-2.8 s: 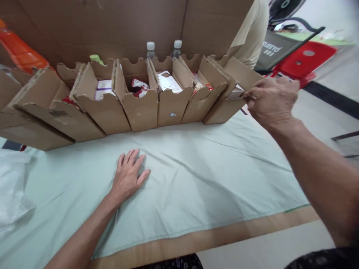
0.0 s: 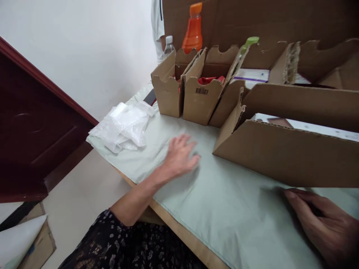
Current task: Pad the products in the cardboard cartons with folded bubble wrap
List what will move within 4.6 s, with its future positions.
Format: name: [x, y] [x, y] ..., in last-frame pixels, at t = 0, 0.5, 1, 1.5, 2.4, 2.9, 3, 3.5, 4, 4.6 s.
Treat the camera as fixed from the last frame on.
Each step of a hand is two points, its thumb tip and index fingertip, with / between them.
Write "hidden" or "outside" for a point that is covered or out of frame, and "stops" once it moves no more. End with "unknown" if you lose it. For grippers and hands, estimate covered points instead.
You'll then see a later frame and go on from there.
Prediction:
long bubble wrap sheet: hidden [142, 121] [216, 191] [222, 208] [241, 223] [270, 243] [252, 236] [220, 218] [214, 215] [227, 211]
left hand: [193, 155]/[193, 143] [156, 117]/[149, 114] [213, 243]/[238, 229] [197, 207]/[205, 197] [230, 215]/[223, 208] [194, 205]/[189, 209] [180, 211]/[176, 213] [212, 231]/[224, 203] [165, 174]/[166, 158] [178, 167]/[183, 155]
right hand: [285, 196]/[286, 195] [286, 194]/[286, 195] [286, 193]/[281, 195] [281, 241]/[277, 214] [326, 252]/[324, 254] outside outside [232, 230]/[221, 208] [299, 255]/[308, 240] [306, 242]/[313, 237]

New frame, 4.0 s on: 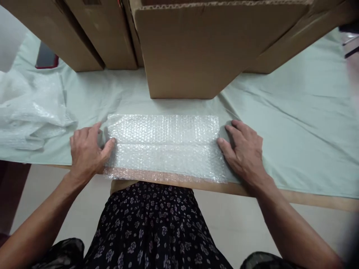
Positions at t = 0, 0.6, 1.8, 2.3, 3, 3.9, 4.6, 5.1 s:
long bubble wrap sheet: [165, 147] [174, 139] [175, 132] [174, 130] [159, 145] [134, 131] [129, 114] [132, 115]
left hand: [112, 138]/[106, 122] [122, 124]/[122, 110] [122, 135]/[124, 137] [124, 134]/[118, 126] [108, 119]/[110, 113] [130, 152]/[140, 148] [122, 140]/[122, 123] [121, 144]/[118, 130]
right hand: [217, 140]/[222, 128] [220, 130]/[223, 125] [247, 159]/[247, 142] [224, 136]/[230, 127] [201, 171]/[215, 139] [143, 184]/[134, 177] [145, 153]/[137, 139] [143, 149]/[139, 140]

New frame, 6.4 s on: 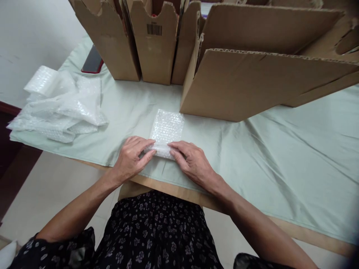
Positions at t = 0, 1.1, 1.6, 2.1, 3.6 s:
long bubble wrap sheet: [166, 134] [164, 133] [159, 138] [158, 140] [224, 163]
left hand: [154, 149]/[156, 143] [157, 136]/[154, 126] [153, 144]/[152, 137] [151, 140]/[147, 129] [185, 124]/[186, 95]
right hand: [172, 150]/[166, 145] [174, 144]/[169, 135] [175, 150]/[160, 145] [169, 147]/[164, 140] [236, 161]/[228, 150]

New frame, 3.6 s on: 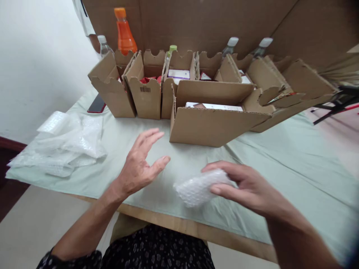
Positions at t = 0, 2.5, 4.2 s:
cardboard carton with white box: [216, 114] [214, 113] [199, 125]
long bubble wrap sheet: [202, 187] hidden [157, 121]
left hand: [169, 156]/[167, 135] [180, 133]/[167, 111] [164, 147]/[158, 138]
right hand: [208, 185]/[204, 175] [249, 141]/[252, 130] [210, 150]/[215, 146]

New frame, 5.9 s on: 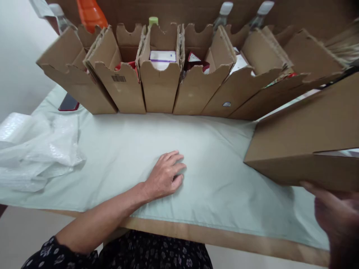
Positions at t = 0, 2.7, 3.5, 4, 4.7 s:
cardboard carton with red snack packet: [294, 81] [255, 156] [177, 103] [173, 108] [173, 108]
square bubble wrap sheet: hidden hidden [48, 146] [45, 146] [93, 156]
left hand: [179, 174]/[185, 168] [194, 209]/[183, 169] [138, 135]/[138, 119] [66, 153]/[48, 143] unknown

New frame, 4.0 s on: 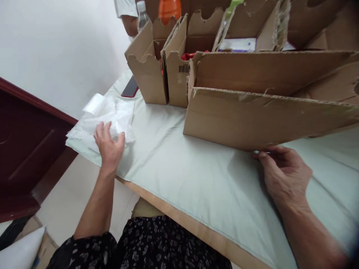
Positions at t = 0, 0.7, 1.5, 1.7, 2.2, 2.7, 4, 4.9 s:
square bubble wrap sheet: [115, 123] [150, 141] [229, 180] [214, 175] [196, 174] [208, 186] [223, 187] [218, 178]
right hand: [257, 154]/[263, 149] [262, 156]/[260, 158] [251, 181]/[238, 159] [253, 180]/[237, 159] [222, 175]/[219, 153] [260, 194]/[267, 173] [260, 219]/[242, 210] [246, 183]/[253, 178]

